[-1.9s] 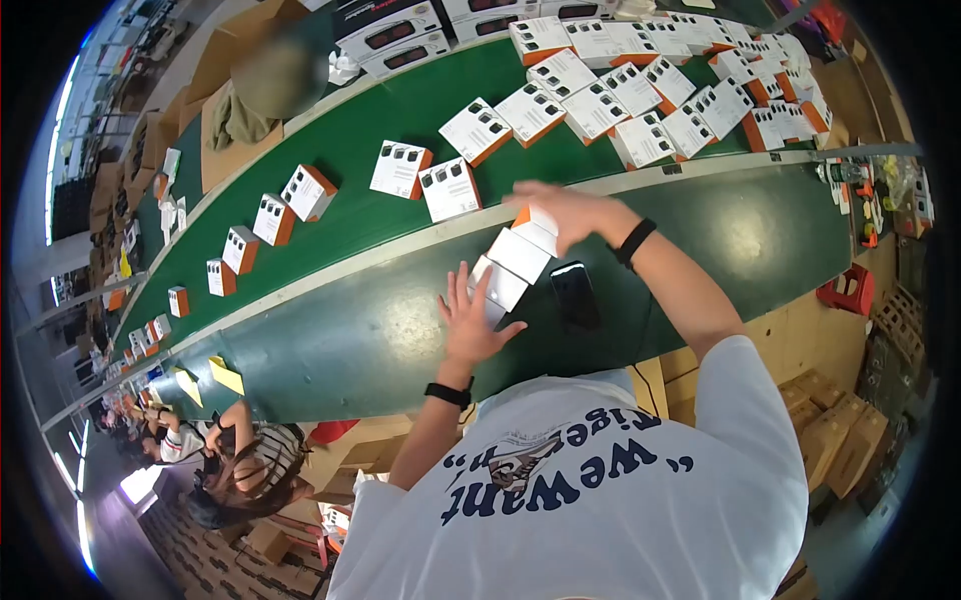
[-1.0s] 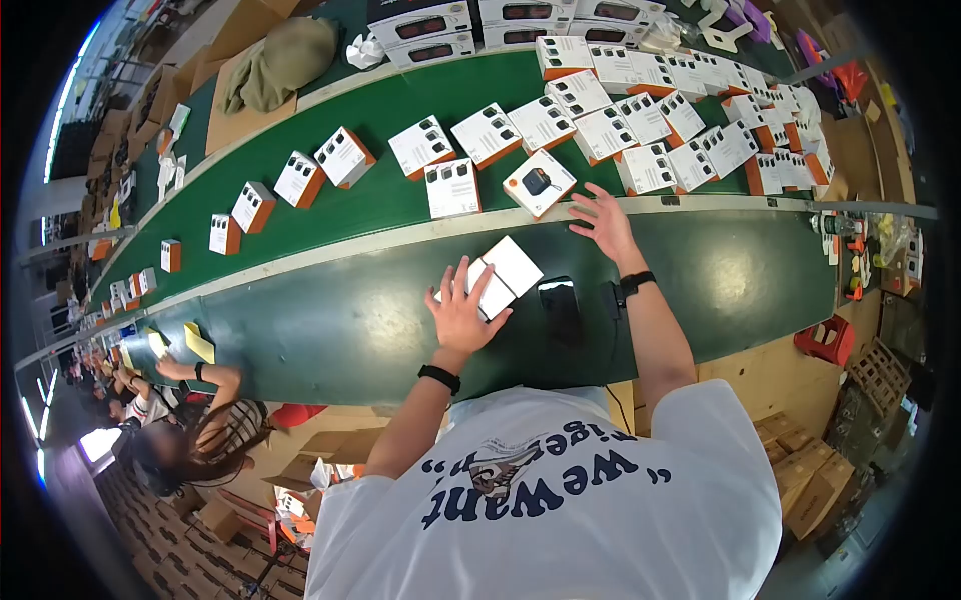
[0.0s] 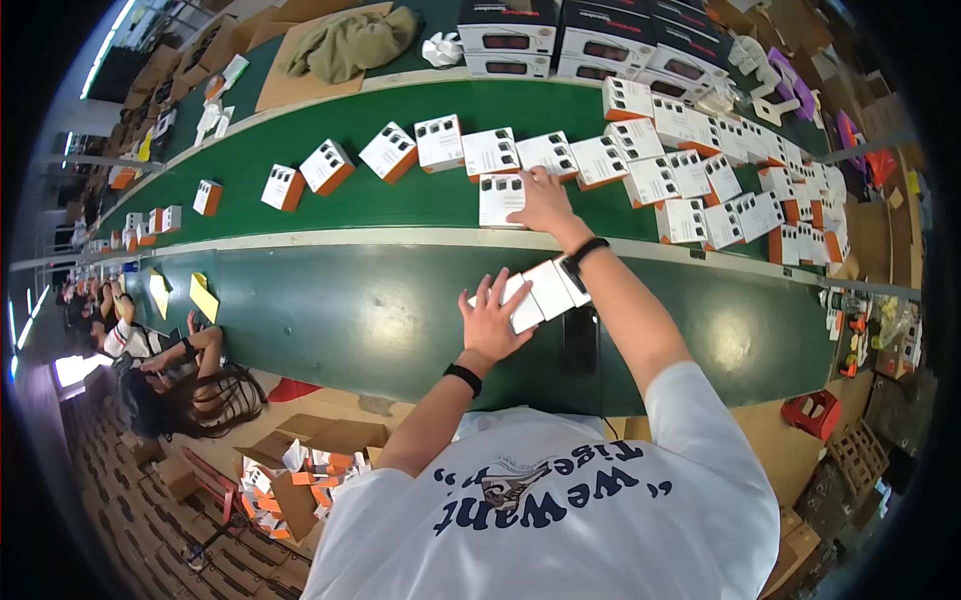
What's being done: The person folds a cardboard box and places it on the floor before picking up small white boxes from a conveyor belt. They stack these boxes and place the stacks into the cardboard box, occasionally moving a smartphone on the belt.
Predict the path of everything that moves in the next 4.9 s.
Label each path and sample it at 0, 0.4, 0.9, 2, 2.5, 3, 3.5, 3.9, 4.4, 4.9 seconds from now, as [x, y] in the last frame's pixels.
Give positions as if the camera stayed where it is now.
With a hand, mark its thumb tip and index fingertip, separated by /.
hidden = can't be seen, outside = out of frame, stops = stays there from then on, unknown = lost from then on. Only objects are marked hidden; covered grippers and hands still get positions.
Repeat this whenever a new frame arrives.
row of small white boxes: [538, 294] [521, 306] [548, 294] [599, 535] [659, 475] [669, 451] [652, 428] [641, 427] [641, 424] [655, 419]
small white and orange box: [503, 199] [480, 220] [583, 260] hidden hidden hidden hidden hidden hidden hidden
left hand: [532, 328]/[528, 284] [518, 336]/[514, 292] [512, 345]/[506, 291] [539, 508]/[585, 495] [634, 467]/[664, 455] [639, 461]/[651, 436] [639, 446]/[640, 425] [625, 441]/[633, 422] [627, 445]/[625, 433] [628, 449]/[627, 438]
right hand: [514, 219]/[523, 177] [486, 243]/[471, 205] [587, 299]/[591, 238] [603, 550]/[643, 545] [657, 491]/[665, 488] [682, 453]/[686, 449] [670, 431]/[673, 427] [655, 422]/[662, 423] [653, 428]/[634, 423] [621, 455]/[625, 449]

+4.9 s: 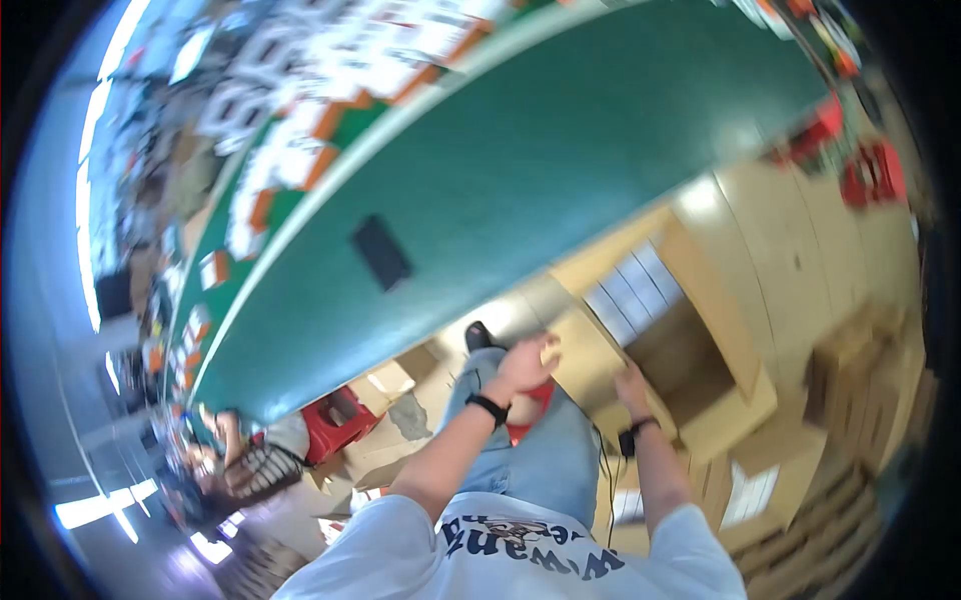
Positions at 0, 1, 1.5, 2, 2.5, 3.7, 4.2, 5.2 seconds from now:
small white and orange box: hidden [331, 151] [305, 208] [303, 206] [315, 202] hidden hidden hidden
small white and orange box: hidden [234, 236] [253, 231] [282, 232] hidden hidden hidden hidden
small white and orange box: hidden [401, 72] [401, 72] [425, 71] [333, 150] hidden hidden hidden
small white and orange box: hidden hidden hidden hidden hidden [280, 152] [273, 149] [125, 324]
row of small white boxes: hidden hidden hidden hidden hidden [301, 214] [295, 217] [273, 228]
left hand: [558, 358]/[554, 343] [242, 263]/[233, 264] [268, 224]/[240, 237] [318, 245]/[279, 228] [324, 228]/[296, 194] [290, 154]/[278, 144] [291, 171]/[274, 134] [147, 345]/[124, 312]
right hand: [615, 369]/[623, 358] [321, 165]/[341, 131] [309, 229]/[304, 206] [404, 75]/[431, 43] [323, 155]/[327, 126] [291, 248]/[282, 205] [282, 251]/[277, 207] [140, 335]/[108, 303]

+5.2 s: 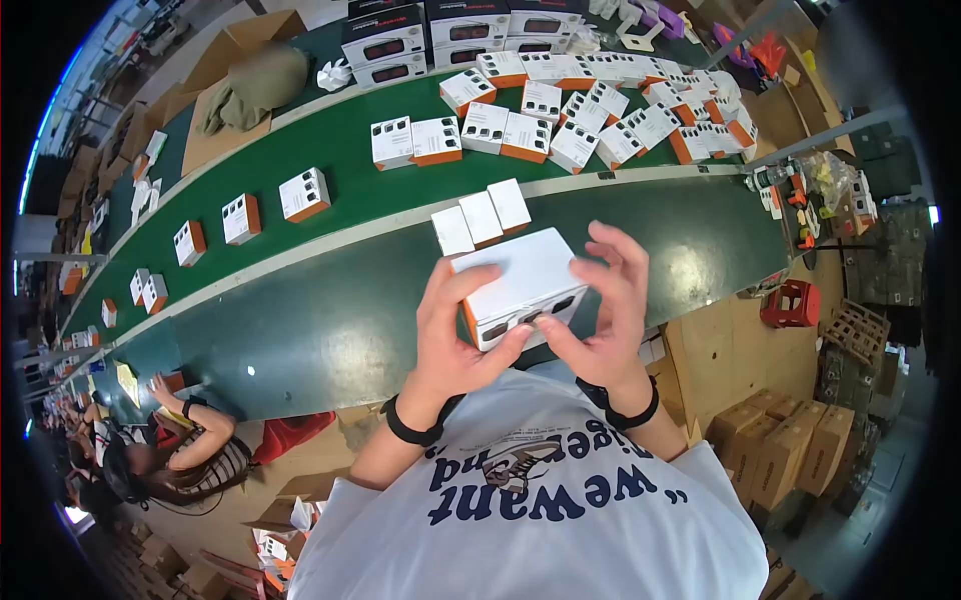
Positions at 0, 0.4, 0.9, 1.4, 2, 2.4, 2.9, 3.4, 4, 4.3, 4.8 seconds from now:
small white and orange box: [518, 288] [487, 355] [480, 389] [442, 340] [403, 252] [401, 251] hidden hidden hidden hidden hidden
small white and orange box: [305, 195] [305, 195] [305, 195] [305, 195] [305, 195] [380, 152] [367, 262] hidden hidden hidden hidden
row of small white boxes: [480, 217] [480, 217] [480, 217] [480, 217] [459, 226] [448, 228] [430, 237] [437, 253] [633, 447] [656, 399] [665, 390]
left hand: [524, 326]/[495, 264] [506, 386]/[473, 344] [493, 409]/[449, 354] [450, 354]/[414, 300] [396, 241]/[374, 237] [404, 181]/[406, 146] [389, 297]/[364, 247] [396, 303]/[369, 244] [599, 431]/[645, 413] [635, 389]/[663, 374] [638, 407]/[641, 381]
right hand: [544, 313]/[572, 257] [518, 380]/[516, 376] [505, 403]/[513, 395] [480, 350]/[473, 317] [495, 240]/[503, 197] [497, 240]/[502, 199] [488, 250]/[468, 183] [494, 257]/[478, 199] [615, 486]/[659, 464] [648, 429]/[675, 408] [681, 400]/[678, 376]

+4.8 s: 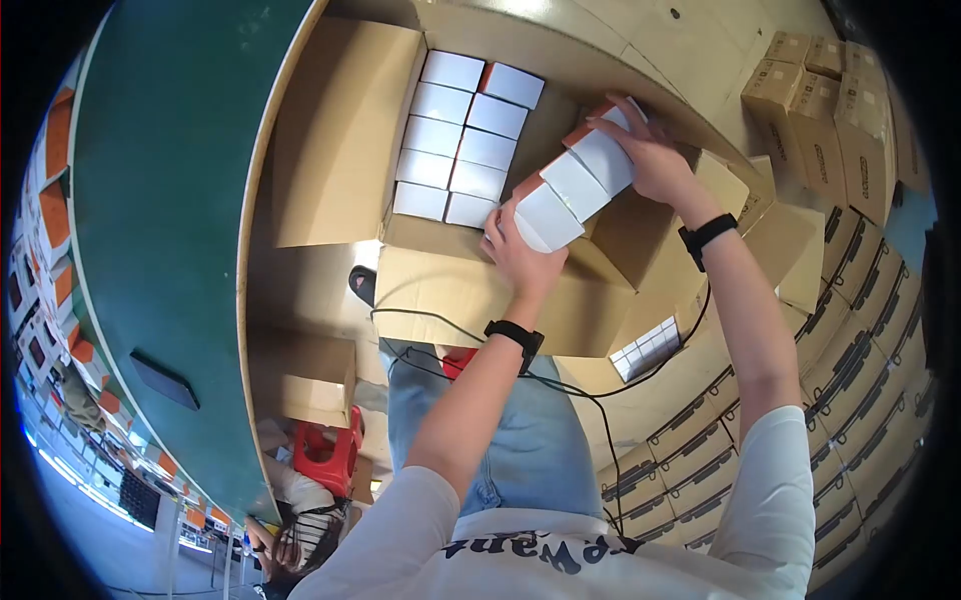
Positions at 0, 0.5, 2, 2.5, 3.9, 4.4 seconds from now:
row of small white boxes: [580, 178] [557, 170] [524, 210] [526, 203] hidden hidden
small white and orange box: hidden hidden hidden hidden [66, 319] [122, 380]
small white and orange box: hidden hidden hidden hidden [101, 360] [111, 380]
left hand: [556, 238]/[513, 195] [558, 234]/[519, 202] [525, 302]/[520, 274] [505, 311]/[497, 280] [113, 360]/[89, 361] [126, 389]/[100, 377]
right hand: [645, 162]/[595, 122] [610, 143]/[566, 122] [586, 147]/[593, 139] [524, 276]/[527, 262] [82, 310]/[80, 267] [86, 307]/[70, 285]

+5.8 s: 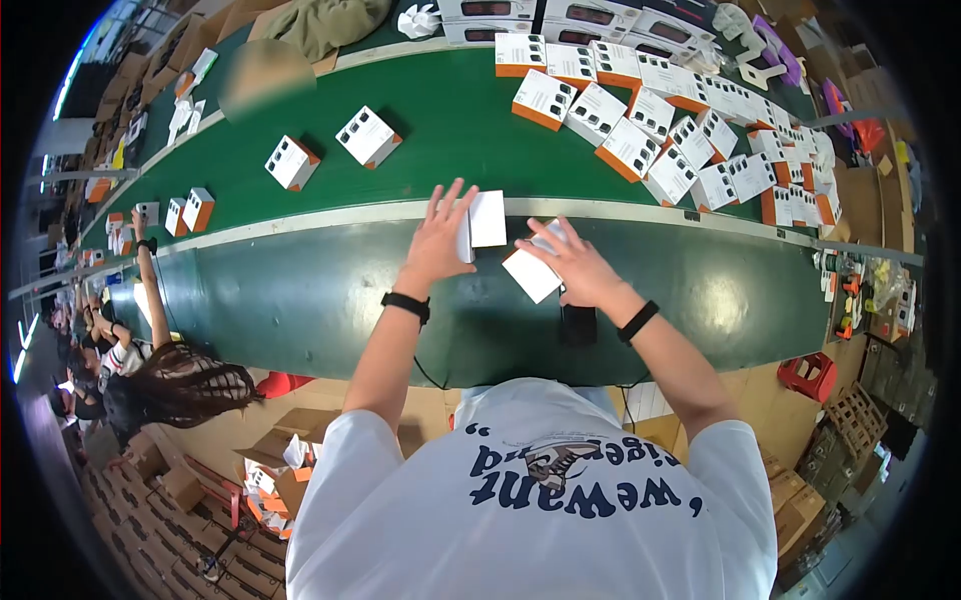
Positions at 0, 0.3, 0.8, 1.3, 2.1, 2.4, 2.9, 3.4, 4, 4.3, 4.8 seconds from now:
small white and orange box: [550, 240] [576, 232] hidden hidden hidden hidden hidden hidden hidden hidden hidden
small white and orange box: [628, 150] [628, 150] [623, 145] [601, 216] [619, 224] [599, 230] [595, 233] hidden hidden hidden hidden
row of small white boxes: hidden hidden [560, 241] [562, 240] [536, 266] [523, 256] [532, 254] [525, 260] [619, 472] [643, 523] [682, 451]
left hand: [471, 262]/[473, 188] [486, 254]/[483, 194] [524, 280]/[505, 216] [523, 280]/[503, 218] [503, 300]/[465, 232] [500, 303]/[461, 236] [505, 295]/[467, 230] [486, 297]/[479, 223] [530, 418]/[588, 392] [605, 481]/[651, 480] [653, 429]/[679, 420]
right hand: [566, 284]/[523, 242] [553, 279]/[541, 228] [616, 171]/[640, 135] [615, 246]/[618, 184] [636, 269]/[637, 216] [611, 260]/[614, 218] [610, 261]/[597, 205] [585, 278]/[576, 203] [602, 454]/[642, 431] [597, 509]/[638, 503] [651, 457]/[665, 446]

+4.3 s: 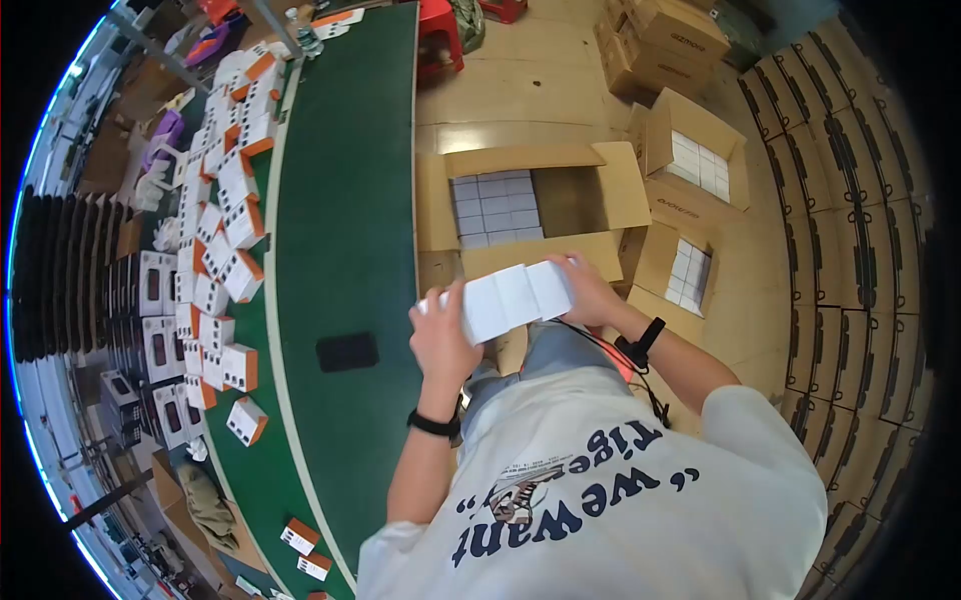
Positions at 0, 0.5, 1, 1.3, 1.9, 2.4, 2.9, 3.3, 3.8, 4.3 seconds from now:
row of small white boxes: [508, 298] [534, 165] [548, 159] [539, 170] [550, 208] [548, 198] [548, 198] hidden hidden hidden
small white and orange box: hidden hidden hidden hidden hidden hidden hidden [232, 234] [227, 232] [222, 252]
left hand: [472, 341]/[461, 285] [515, 205]/[503, 174] [575, 204]/[543, 203] [570, 207]/[540, 211] [555, 239]/[534, 234] [535, 236]/[522, 235] [473, 393]/[470, 404] [386, 424]/[379, 424] [253, 374]/[225, 379] [241, 343]/[209, 332]
right hand: [557, 313]/[548, 257] [565, 190]/[553, 172] [575, 152]/[547, 156] [558, 162]/[536, 170] [557, 204]/[562, 196] [557, 228]/[563, 229] [544, 287]/[543, 282] [322, 271]/[314, 254] [256, 218]/[232, 223] [277, 247]/[241, 255]

